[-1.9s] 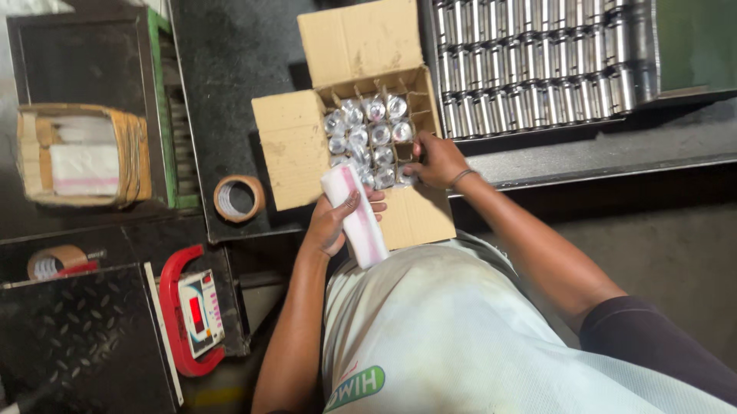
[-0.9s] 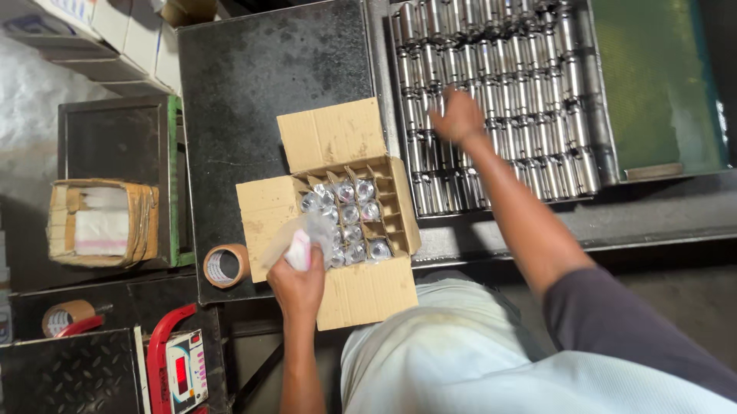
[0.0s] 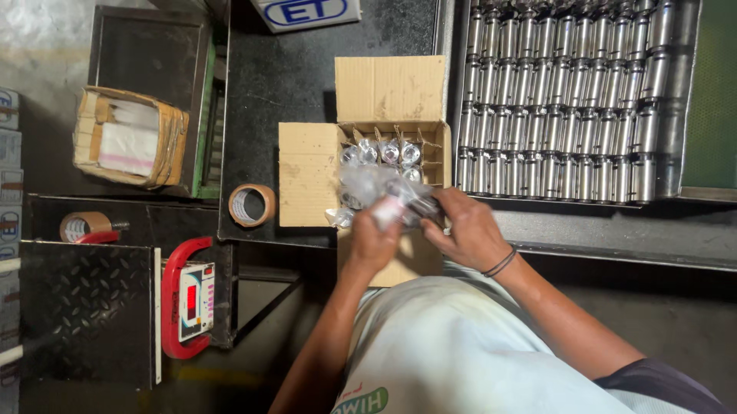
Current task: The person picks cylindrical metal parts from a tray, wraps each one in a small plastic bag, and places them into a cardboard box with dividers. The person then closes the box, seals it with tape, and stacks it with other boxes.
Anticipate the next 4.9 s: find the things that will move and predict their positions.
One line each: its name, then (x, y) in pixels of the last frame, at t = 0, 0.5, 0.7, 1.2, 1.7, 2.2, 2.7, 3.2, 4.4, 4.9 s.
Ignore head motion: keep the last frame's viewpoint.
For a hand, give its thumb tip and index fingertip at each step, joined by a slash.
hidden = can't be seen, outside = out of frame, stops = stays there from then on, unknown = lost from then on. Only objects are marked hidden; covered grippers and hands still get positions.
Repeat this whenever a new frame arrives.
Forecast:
bundle of small plastic bags: (386, 213) (333, 249) (324, 254) (319, 237) (354, 184) (355, 209) (361, 229) (387, 211) (368, 210) (351, 198)
shiny metal cylinder: (417, 202) (355, 128) (360, 127) (359, 134) (352, 136) stops
shiny metal cylinder: hidden hidden hidden hidden hidden hidden (587, 9) (430, 199) (372, 133) (372, 133)
left hand: (404, 208)/(400, 207) (331, 212)/(335, 221) (328, 218)/(327, 223) (325, 215)/(332, 207) (376, 191)/(367, 188) (378, 204)/(363, 210) (385, 224)/(377, 229) (409, 209)/(409, 205) (392, 188)/(396, 188) (369, 194)/(355, 199)
right hand: (437, 218)/(433, 201) (367, 138)/(375, 123) (345, 124)/(354, 116) (348, 139)/(359, 132) (399, 209)/(405, 191) (547, 63)/(573, 14) (567, 39)/(581, 26) (440, 214)/(436, 197) (409, 191)/(420, 192) (481, 37)/(521, 12)

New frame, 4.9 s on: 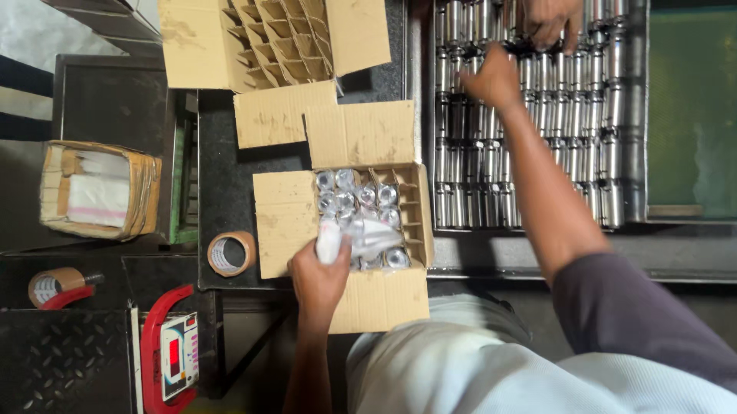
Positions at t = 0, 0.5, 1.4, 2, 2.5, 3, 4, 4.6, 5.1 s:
bundle of small plastic bags: (329, 243) (347, 232) (325, 283) (359, 271) (344, 234) (337, 263) (340, 282) (363, 245) (355, 221)
shiny metal cylinder: hidden (434, 130) (424, 245) (369, 178) stops
left hand: (347, 238)/(334, 243) (365, 231)/(354, 232) (333, 250)/(333, 255) (345, 241)/(352, 230) (361, 237)/(350, 235) (354, 254)/(349, 256) (348, 250)/(349, 250) (384, 228)/(383, 226) (368, 228)/(359, 220)
right hand: (447, 74)/(484, 47) (465, 110)/(447, 140) (410, 248)/(414, 226) (373, 240)/(380, 238) (408, 196)/(412, 161) unknown

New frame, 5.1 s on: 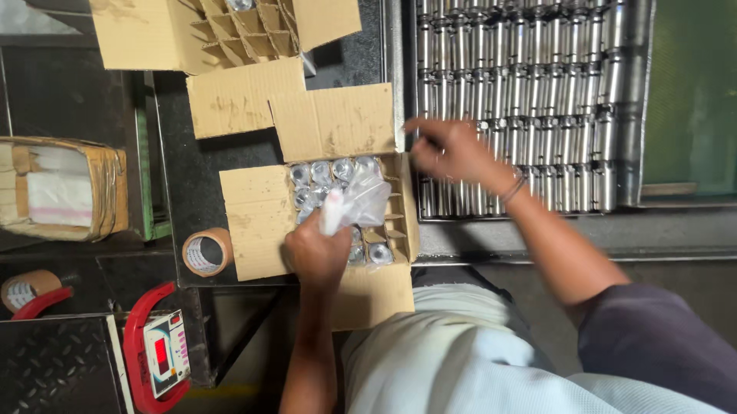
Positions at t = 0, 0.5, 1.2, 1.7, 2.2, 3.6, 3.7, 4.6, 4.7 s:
bundle of small plastic bags: (333, 213) (335, 229) (327, 265) (326, 271) (347, 215) (360, 251) (339, 244) (359, 248) (343, 244)
shiny metal cylinder: hidden hidden (380, 263) (377, 228) stops
left hand: (347, 220)/(337, 211) (352, 225)/(347, 223) (332, 237)/(335, 236) (333, 255)/(339, 239) (368, 230)/(363, 222) (364, 261)/(354, 246) (347, 252)/(337, 241) (383, 242)/(385, 239) (356, 220)/(360, 222)

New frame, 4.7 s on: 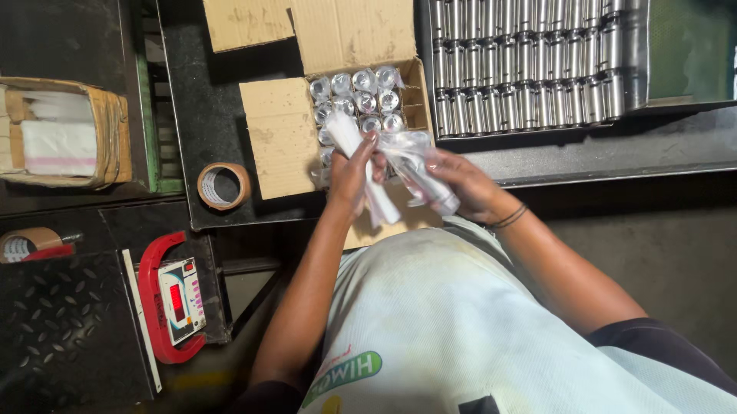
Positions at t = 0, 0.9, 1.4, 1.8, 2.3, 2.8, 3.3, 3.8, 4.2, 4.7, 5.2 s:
bundle of small plastic bags: (362, 167) (354, 190) (357, 175) (385, 162) (380, 149) (369, 176) (347, 200) (360, 193) (350, 194) (345, 169) (358, 150)
shiny metal cylinder: (424, 178) (424, 152) hidden hidden hidden hidden (420, 165) stops
shiny metal cylinder: hidden hidden hidden hidden (527, 104) (411, 184) (417, 142) (415, 136) (414, 133) (415, 137) (417, 143)
left hand: (375, 140)/(378, 144) (357, 175)/(364, 160) (352, 152)/(359, 142) (405, 156)/(401, 149) (399, 153)/(387, 150) (388, 150)/(391, 155) (358, 169)/(359, 168) (366, 174)/(375, 168) (360, 178)/(367, 169) (363, 147)/(365, 141) (376, 161)/(364, 159)
right hand: (434, 151)/(414, 146) (416, 158)/(421, 138) (376, 151)/(380, 144) (411, 171)/(409, 132) (529, 109)/(533, 124) (425, 167)/(412, 167) (423, 144)/(415, 123) (409, 141)/(412, 124) (411, 133)/(411, 120) (394, 147)/(397, 142) (487, 123)/(519, 107)

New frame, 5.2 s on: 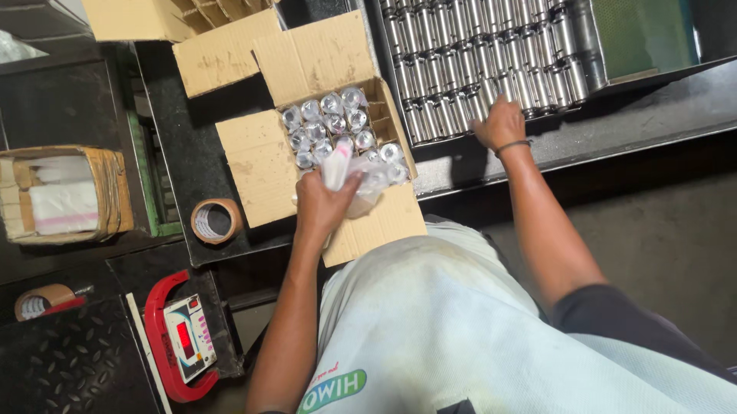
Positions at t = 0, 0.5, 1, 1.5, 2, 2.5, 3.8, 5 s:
bundle of small plastic bags: (336, 168) (371, 169) (336, 211) (323, 210) (351, 161) (340, 168) (332, 211) (323, 215)
shiny metal cylinder: (492, 99) (404, 172) (385, 129) (374, 132) (385, 135) stops
shiny metal cylinder: hidden hidden hidden hidden hidden hidden (363, 143) (377, 116)
left hand: (355, 176)/(344, 176) (384, 171)/(380, 160) (341, 179)/(344, 190) (331, 189)/(334, 178) (365, 170)/(346, 167) (354, 175)/(344, 164) (341, 182)/(341, 184) (319, 193)/(319, 181)
right hand: (461, 124)/(490, 105) (420, 176)/(417, 163) (388, 142)/(387, 125) (359, 160)/(360, 142) (392, 170)/(392, 151) (441, 138)/(463, 103) (379, 148)/(376, 116) (335, 169)/(338, 151)

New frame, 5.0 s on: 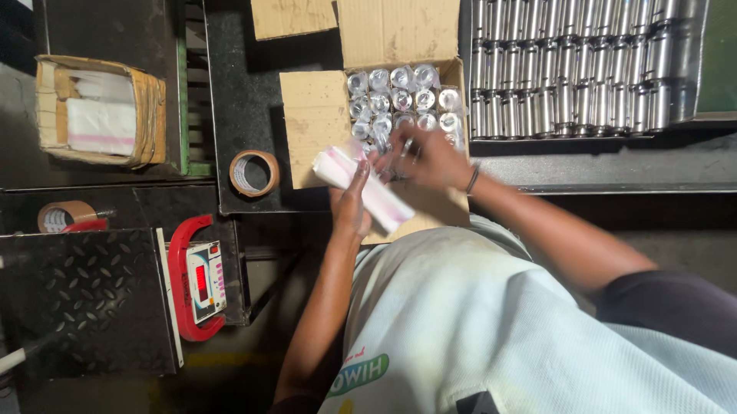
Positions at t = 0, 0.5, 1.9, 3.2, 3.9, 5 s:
bundle of small plastic bags: (363, 189) (393, 154) (405, 168) (344, 220) (287, 179) (380, 206)
cardboard box with dividers: (405, 122) (405, 122) (405, 122) (409, 123) (373, 187) (369, 194)
shiny metal cylinder: hidden hidden (428, 155) (455, 76) (455, 76) hidden
left hand: (365, 166)/(365, 154) (409, 160)/(398, 152) (416, 175)/(415, 169) (366, 220)/(356, 202) (324, 199)/(264, 163) (377, 210)/(364, 181)
right hand: (389, 146)/(396, 128) (420, 176)/(420, 139) (437, 157)/(426, 146) (508, 154)/(485, 152) (414, 176)/(454, 127) (396, 207)/(385, 165)

